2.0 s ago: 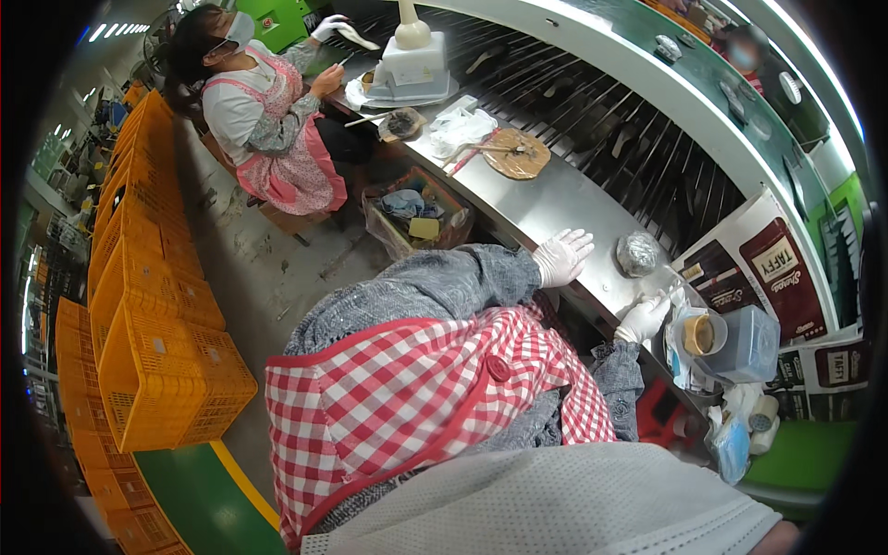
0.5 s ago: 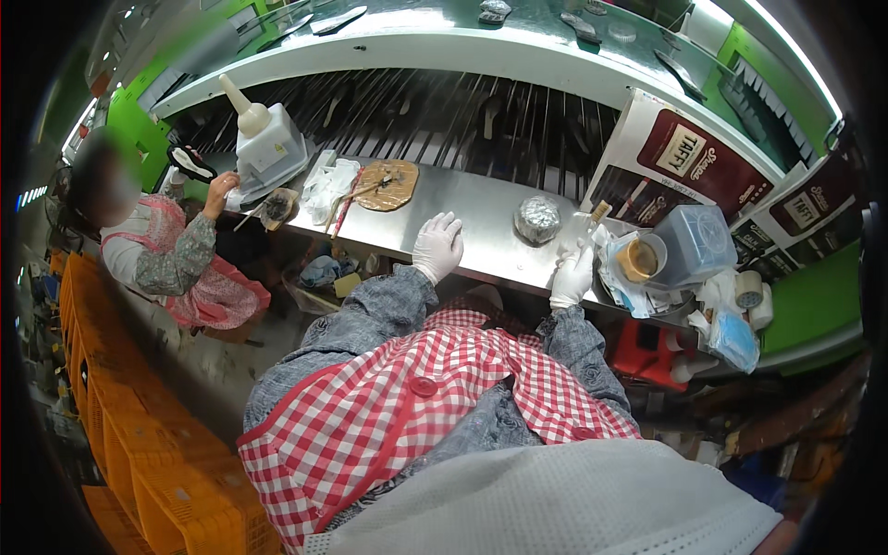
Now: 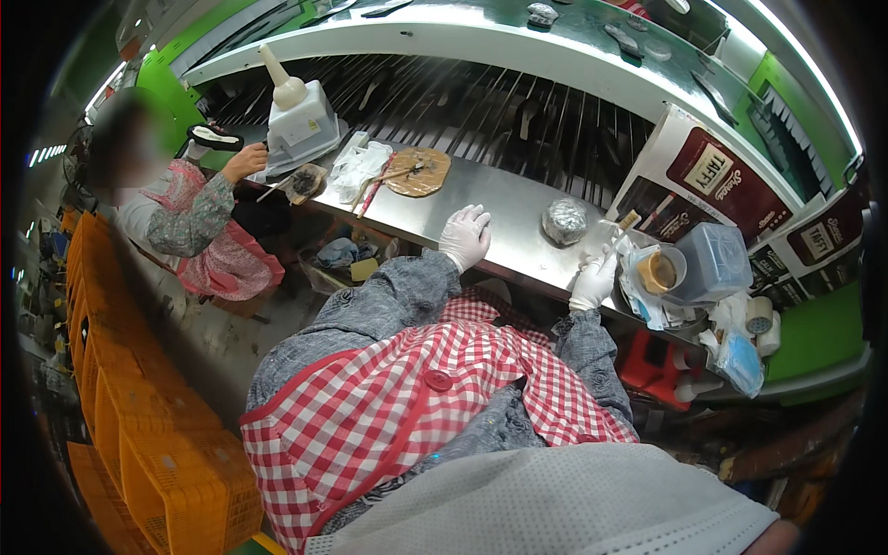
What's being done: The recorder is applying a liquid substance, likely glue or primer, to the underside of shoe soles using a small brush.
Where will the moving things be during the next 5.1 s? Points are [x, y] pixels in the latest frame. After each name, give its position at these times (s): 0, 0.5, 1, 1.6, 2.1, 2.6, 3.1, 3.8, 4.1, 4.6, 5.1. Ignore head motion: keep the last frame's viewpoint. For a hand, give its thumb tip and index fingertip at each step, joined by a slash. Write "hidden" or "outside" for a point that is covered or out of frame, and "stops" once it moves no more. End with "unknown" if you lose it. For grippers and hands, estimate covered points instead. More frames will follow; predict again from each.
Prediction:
small white-handled brush: [619, 234] [627, 240] [656, 247] [656, 266] [653, 264] [645, 255] [670, 261] [693, 292] [694, 295] [648, 266] hidden
black shoe sole: [388, 7] [388, 7] [388, 7] [388, 7] outside outside [607, 196] [591, 236] [590, 238] [582, 244] [581, 254]
left hand: [486, 227]/[487, 215] [493, 232]/[495, 219] [528, 228]/[532, 216] [518, 110]/[523, 97] outside outside [583, 215]/[589, 192] [569, 250]/[577, 250] [561, 243]/[578, 250] [558, 250]/[571, 256] [556, 252]/[574, 257]
right hand: [599, 258]/[603, 243] [607, 264]/[613, 248] [633, 267]/[641, 254] [634, 284]/[631, 278] [626, 275]/[623, 269] [626, 282]/[623, 277] [649, 276]/[644, 271] [696, 308]/[696, 300] [696, 304]/[699, 300] [655, 277]/[647, 267] [627, 265]/[622, 250]

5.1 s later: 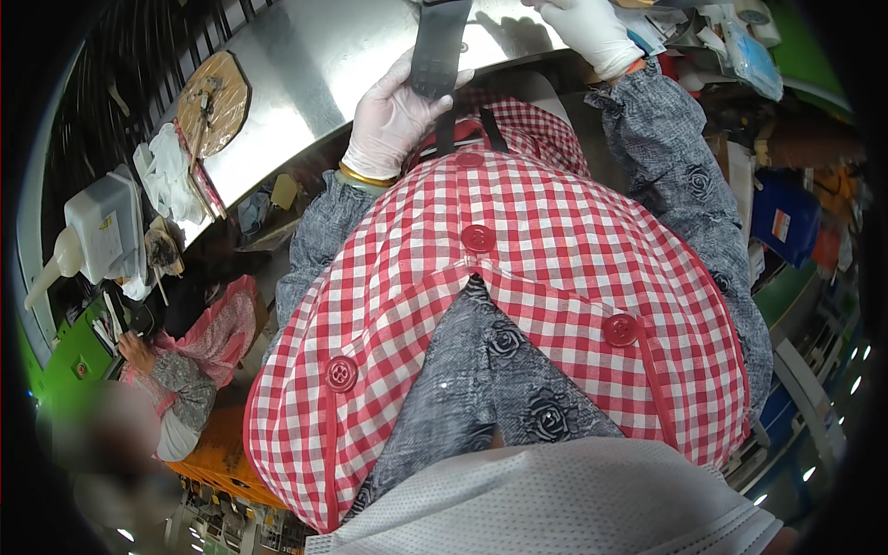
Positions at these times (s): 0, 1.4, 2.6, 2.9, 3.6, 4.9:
small white-handled brush: hidden outside outside outside [489, 6] outside
black shoe sole: [443, 25] [458, 24] [468, 30] [471, 30] [453, 3] outside
left hand: [400, 59]/[436, 39] [417, 66]/[452, 49] [430, 77]/[467, 57] [445, 70]/[473, 47] [435, 22]/[460, 2] outside
right hand: [537, 2]/outside outside outside [524, 11]/outside [532, 28]/[518, 7] [525, 7]/outside

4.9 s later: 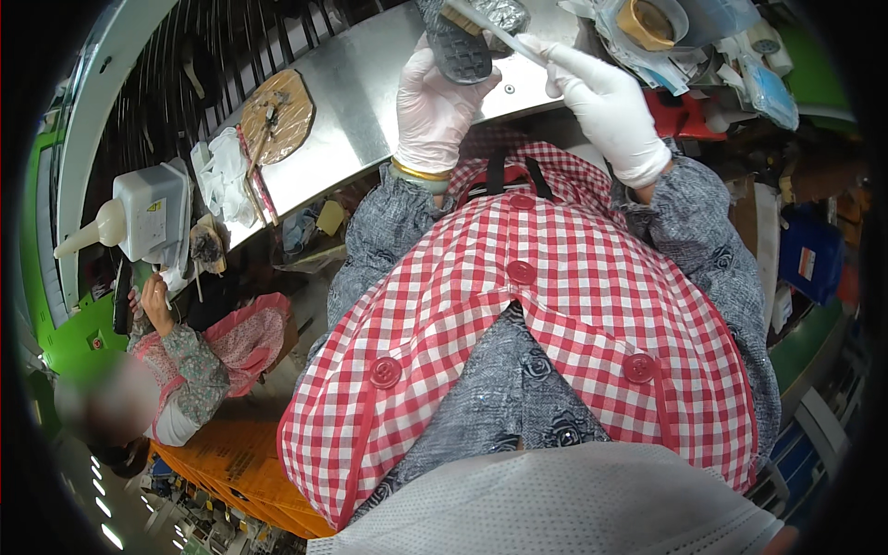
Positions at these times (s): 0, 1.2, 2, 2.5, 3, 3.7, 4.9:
small white-handled brush: [497, 32] [484, 68] [472, 39] outside [543, 14] [633, 59] [687, 33]
black shoe sole: [450, 28] [440, 38] [433, 19] [394, 14] outside hidden hidden
left hand: [424, 51]/[444, 23] [432, 60]/[423, 29] [391, 55]/[409, 28] [298, 128]/[321, 81] unknown
right hand: [554, 71]/[531, 40] [530, 110]/[512, 75] [530, 74]/[511, 43] [559, 6]/outside [553, 70]/[558, 32] [616, 100]/[605, 83] [715, 73]/[707, 44]

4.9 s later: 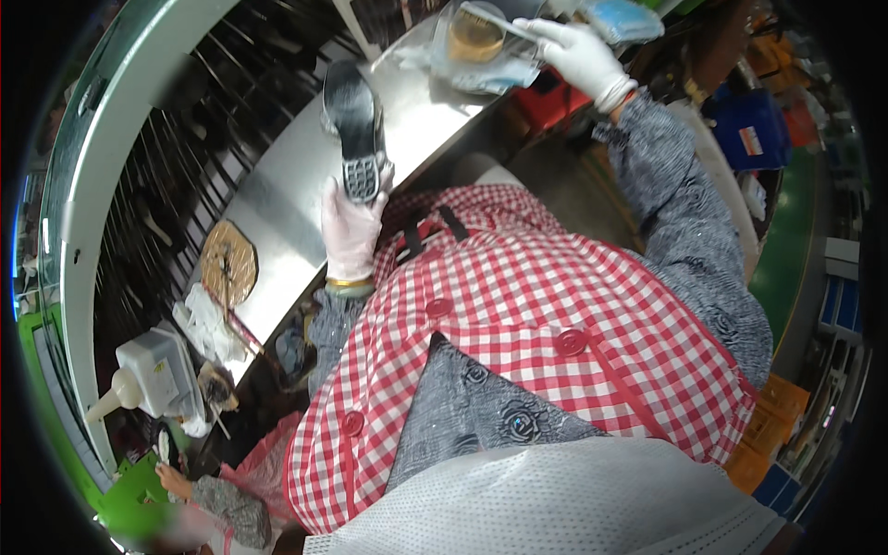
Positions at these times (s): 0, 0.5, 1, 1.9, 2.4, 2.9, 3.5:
small white-handled brush: [499, 21] [516, 29] [436, 78] [386, 147] [382, 148] [399, 115] [419, 104]
black shoe sole: [354, 132] [365, 131] [355, 151] [356, 161] [353, 153] [362, 161] [373, 174]
left hand: [336, 178]/[363, 154] [349, 184]/[366, 163] [344, 200]/[360, 177] [345, 191]/[362, 166] [352, 180]/[364, 155] [356, 192]/[372, 167] [356, 216]/[374, 193]
right hand: [543, 40]/[523, 18] [537, 37]/[528, 29] [462, 76]/[445, 77] [423, 134]/[409, 127] [418, 165]/[402, 149] [424, 136]/[412, 117] [428, 117]/[423, 103]

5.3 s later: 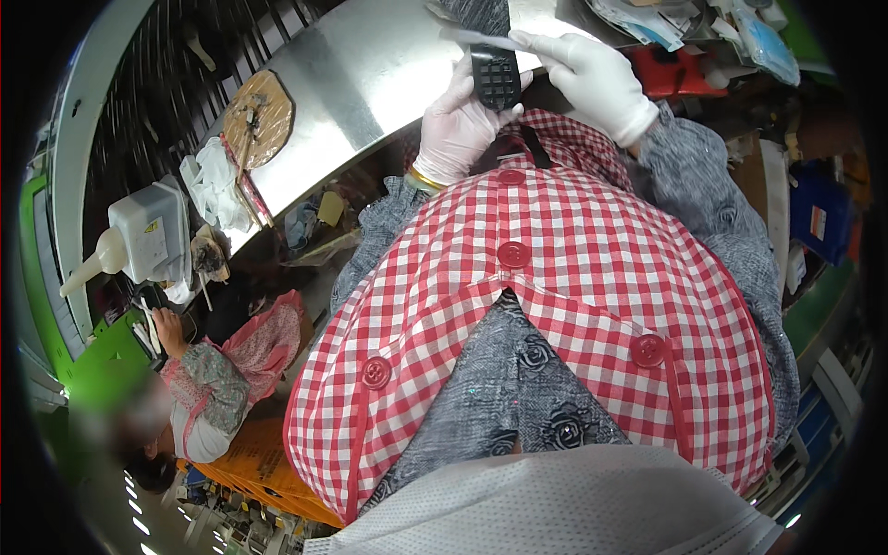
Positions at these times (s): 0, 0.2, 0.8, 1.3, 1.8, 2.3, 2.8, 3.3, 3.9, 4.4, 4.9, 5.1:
small white-handled brush: [486, 39] [463, 4] [399, 27] outside [403, 115] [393, 110] [404, 31] [431, 30] [445, 27] [408, 43] outside outside
black shoe sole: [488, 37] [450, 21] [415, 26] [383, 20] [402, 32] [404, 34] [378, 20] [369, 26] [400, 37] [385, 21] [76, 103] [85, 75]
left hand: [464, 76]/[483, 44] [420, 54]/[428, 14] [378, 63]/[379, 20] [339, 62]/[336, 20] [331, 69]/[348, 30] [331, 67]/[352, 39] [312, 67]/[308, 34] [309, 69]/[300, 46] [326, 68]/[349, 34] [300, 70]/[326, 31] unknown
right hand: [558, 34]/[530, 10] [544, 36]/[515, 8] [501, 35]/[455, 3] [504, 22]/outside [502, 79]/[441, 67] [491, 75]/[438, 60] [469, 65]/[446, 32] [475, 69]/[455, 39] [493, 37]/[440, 24] [514, 25]/[468, 3] [549, 33]/outside [564, 18]/outside

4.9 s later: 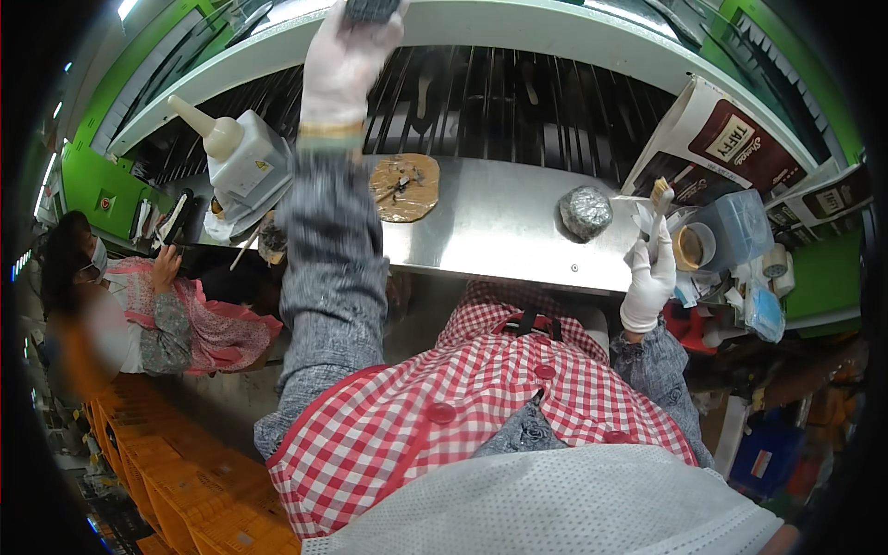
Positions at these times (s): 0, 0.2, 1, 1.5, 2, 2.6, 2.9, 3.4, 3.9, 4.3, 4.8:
small white-handled brush: [658, 214] [655, 220] [643, 222] [663, 250] [706, 238] [672, 234] [653, 233] [600, 229] [612, 235] [627, 233] [617, 223]
black shoe sole: [372, 6] outside outside outside hidden hidden hidden hidden hidden hidden hidden
black shoe sole: [250, 25] [250, 25] [264, 2] outside [602, 214] [603, 216] [588, 221] [586, 225] [585, 226] [583, 230] [569, 238]
left hand: [332, 8]/outside outside [246, 22]/[234, 30] [356, 64]/[336, 48] [564, 242]/[561, 222] [563, 231]/[583, 232] [556, 240]/[573, 238] [556, 235]/[575, 233] [560, 234]/[580, 231] [554, 244]/[572, 242] [543, 269]/[552, 247]
right hand: [639, 240]/[655, 214] [645, 237]/[649, 218] [630, 231]/[626, 223] [648, 258]/[645, 247] [707, 260]/[709, 244] [708, 254]/[704, 247] [667, 241]/[657, 234] [624, 251]/[619, 238] [616, 260]/[617, 243] [628, 251]/[627, 239] [632, 241]/[631, 232]

